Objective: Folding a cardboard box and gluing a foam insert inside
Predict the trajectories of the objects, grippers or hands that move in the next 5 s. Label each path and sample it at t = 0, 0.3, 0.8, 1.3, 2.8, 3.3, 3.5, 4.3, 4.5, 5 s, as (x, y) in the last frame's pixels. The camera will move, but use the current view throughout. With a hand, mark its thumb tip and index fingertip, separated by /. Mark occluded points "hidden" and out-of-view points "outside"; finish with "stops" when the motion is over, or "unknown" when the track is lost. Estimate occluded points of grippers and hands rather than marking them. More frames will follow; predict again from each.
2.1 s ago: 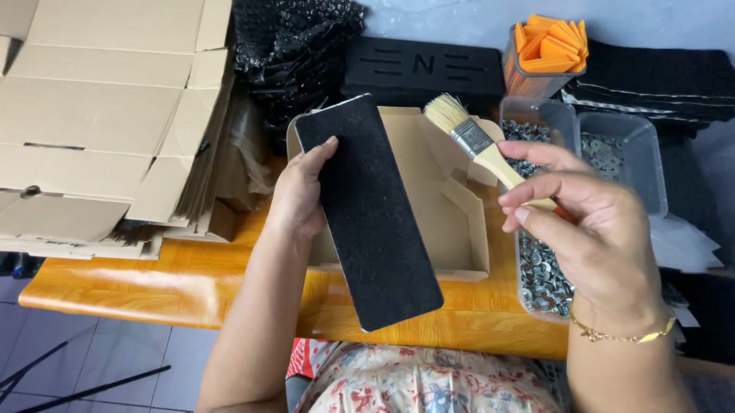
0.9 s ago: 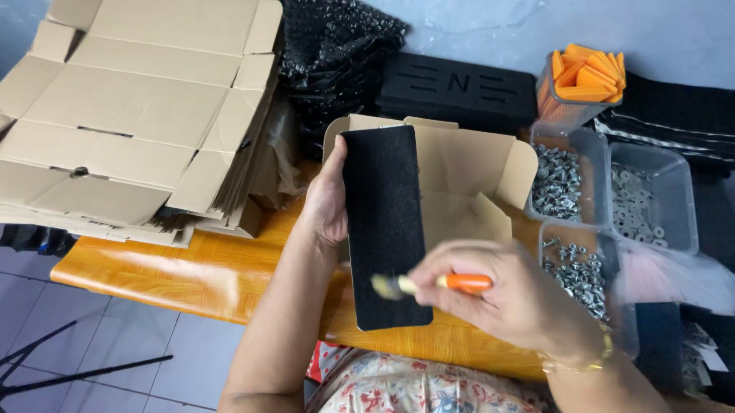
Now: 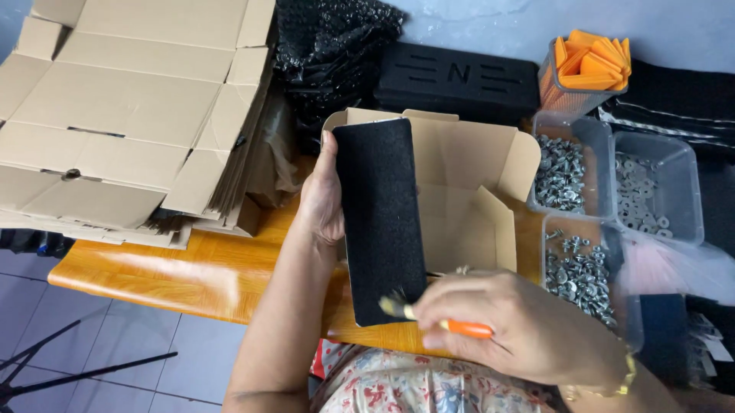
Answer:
black adhesive-backed foam insert: (380, 220) (382, 233) (379, 224) (374, 220) (378, 216) (387, 226) (376, 215) (395, 221) (419, 215) (392, 216)
paintbrush with orange-tipped handle: (434, 319) (443, 211) (439, 319) (395, 279) (480, 285) (454, 196) (489, 343) (462, 248) (467, 238) (508, 204)
left hand: (330, 136)/(370, 145) (334, 135)/(371, 142) (323, 135)/(361, 140) (321, 135)/(357, 140) (320, 130)/(353, 138) (354, 139)/(383, 147) (347, 139)/(366, 145) (361, 136)/(374, 135) (381, 156)/(366, 134) (372, 153)/(436, 152)
right hand: (426, 330)/(419, 317) (444, 254)/(435, 236) (436, 328)/(425, 314) (396, 309)/(385, 294) (480, 310)/(460, 300) (454, 241)/(443, 223) (470, 355)/(458, 344) (416, 249)/(441, 227) (433, 234)/(461, 248) (499, 192)/(501, 152)

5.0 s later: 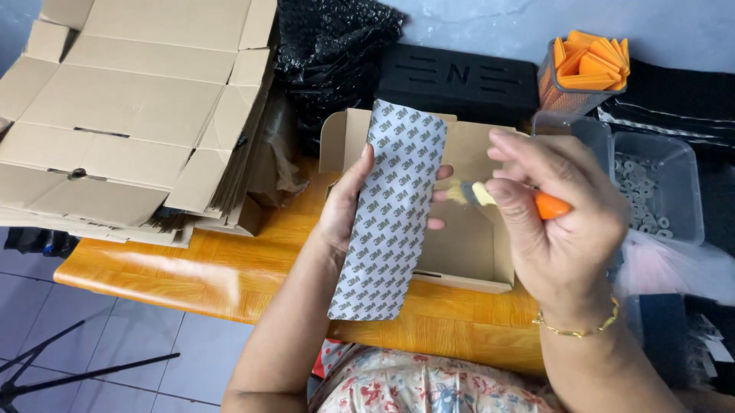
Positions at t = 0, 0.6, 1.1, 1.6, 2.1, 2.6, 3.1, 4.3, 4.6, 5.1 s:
black adhesive-backed foam insert: (389, 211) (391, 209) (392, 221) (362, 206) (346, 200) (393, 182) (411, 222) (397, 206) (394, 205) (385, 178)
paintbrush with orange-tipped handle: (501, 196) (450, 190) (432, 189) (417, 327) (433, 348) (492, 253) (521, 230) (494, 308) (474, 258) (503, 223)
left hand: (370, 149)/(433, 148) (369, 150)/(431, 160) (360, 149)/(426, 159) (327, 144)/(382, 135) (292, 138)/(350, 124) (374, 159)/(360, 149) (379, 163)/(385, 157) (348, 146)/(359, 142) (348, 146)/(360, 141) (319, 142)/(331, 131)
right hand: (492, 185)/(494, 145) (441, 229)/(449, 190) (424, 232)/(429, 198) (417, 364)/(413, 330) (440, 379)/(425, 349) (415, 246)/(439, 221) (530, 255)/(527, 192) (486, 320)/(475, 293) (479, 273)/(471, 244) (469, 215)/(478, 180)

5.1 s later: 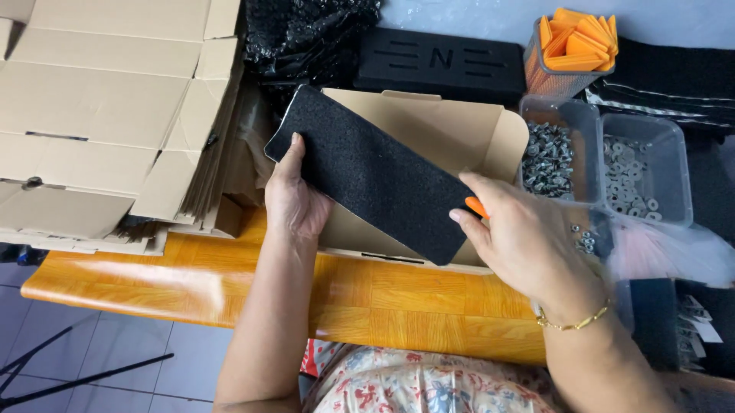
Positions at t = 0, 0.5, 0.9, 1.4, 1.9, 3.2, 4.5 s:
black adhesive-backed foam insert: (370, 172) (396, 174) (397, 175) (397, 191) (394, 189) (394, 188) (399, 222)
paintbrush with orange-tipped handle: (494, 216) (537, 187) (517, 188) (496, 206) (499, 213) (631, 258) (668, 209)
left hand: (298, 136)/(311, 124) (336, 171)/(324, 134) (357, 194)/(340, 158) (377, 208)/(365, 166) (390, 221)/(362, 168) (366, 217)/(371, 188) (390, 276)/(409, 193)
right hand: (459, 209)/(466, 171) (474, 152)/(470, 161) (466, 157)/(467, 148) (438, 193)/(436, 203) (429, 217)/(431, 175) (613, 267)/(614, 222) (676, 229)/(669, 208)

